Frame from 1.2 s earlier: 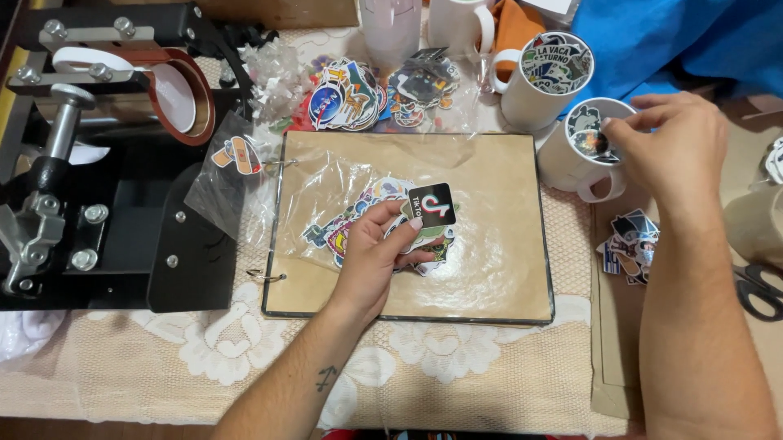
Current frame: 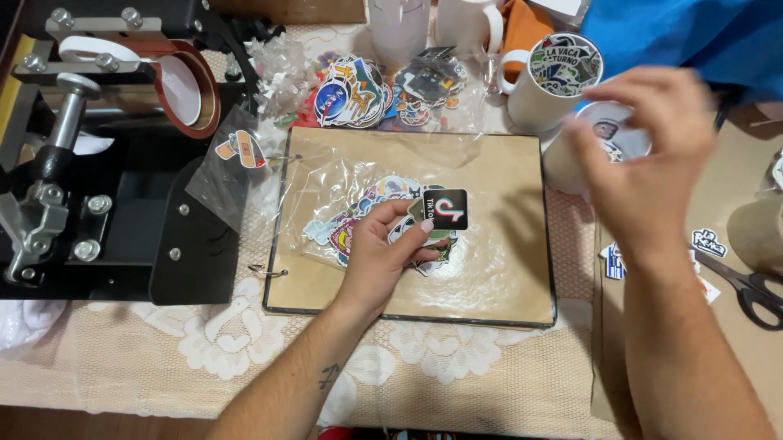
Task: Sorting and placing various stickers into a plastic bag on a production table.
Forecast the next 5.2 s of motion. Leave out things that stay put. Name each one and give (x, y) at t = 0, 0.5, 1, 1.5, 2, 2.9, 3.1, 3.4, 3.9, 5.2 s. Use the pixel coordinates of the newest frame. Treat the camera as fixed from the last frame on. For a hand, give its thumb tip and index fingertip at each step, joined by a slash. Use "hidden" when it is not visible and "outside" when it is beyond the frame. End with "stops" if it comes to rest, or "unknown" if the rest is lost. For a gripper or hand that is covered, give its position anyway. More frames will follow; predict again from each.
black TikTok sticker: (445, 209) (596, 122) (598, 146) hidden hidden hidden hidden hidden hidden hidden
green animal sticker: (433, 237) (437, 215) (442, 221) (588, 145) (592, 146) (600, 147) hidden hidden hidden hidden
white cartoon sticker with red heart: hidden (401, 230) (407, 232) (414, 223) (427, 219) (441, 212) (610, 131) (599, 139) hidden hidden
yellow-green patterned cat sticker: hidden hidden hidden hidden hidden (438, 247) (438, 247) (438, 247) (433, 239) (448, 196)
left hand: (429, 224)/(424, 211) (431, 227)/(421, 208) (441, 236)/(425, 212) (430, 223)/(418, 207) (426, 224)/(428, 200) (423, 215)/(430, 180) (403, 199)/(420, 181) (375, 184)/(387, 176) (393, 196)/(396, 183) (417, 211)/(417, 196)
right hand: (558, 130)/(565, 108) (616, 114)/(614, 99) (457, 215)/(465, 195) (593, 131)/(592, 113) (540, 140)/(553, 127) (468, 196)/(457, 182) (627, 115)/(626, 109) (606, 113)/(621, 84) (430, 262)/(430, 201) (452, 201)/(452, 177)

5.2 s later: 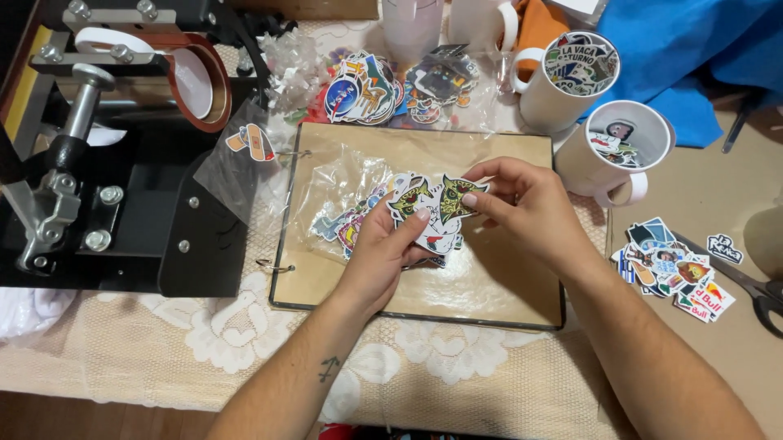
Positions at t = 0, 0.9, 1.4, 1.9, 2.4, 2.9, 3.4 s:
yellow-green patterned cat sticker: (460, 197) (630, 151) (630, 151) (630, 151) (630, 151) (630, 151) hidden
white cartoon sticker with red heart: (439, 225) (455, 208) (473, 208) (622, 138) (611, 140) (611, 140) hidden
white cartoon sticker with red heart: hidden hidden (450, 227) (455, 220) (454, 215) (504, 194) (615, 139)
small stack of assorted stickers: (420, 215) (430, 217) stops
left hand: (427, 211)/(427, 195) (438, 233)/(429, 199) (449, 237)/(444, 203) (446, 234)/(438, 200) (450, 233)/(441, 207) (442, 230)/(435, 212) (446, 229)/(440, 214)
right hand: (463, 202)/(463, 177) (648, 102)/(664, 86) (478, 210)/(476, 190) (618, 140)/(666, 103) (463, 220)/(465, 199) (513, 190)/(504, 170) (629, 113)/(648, 104)

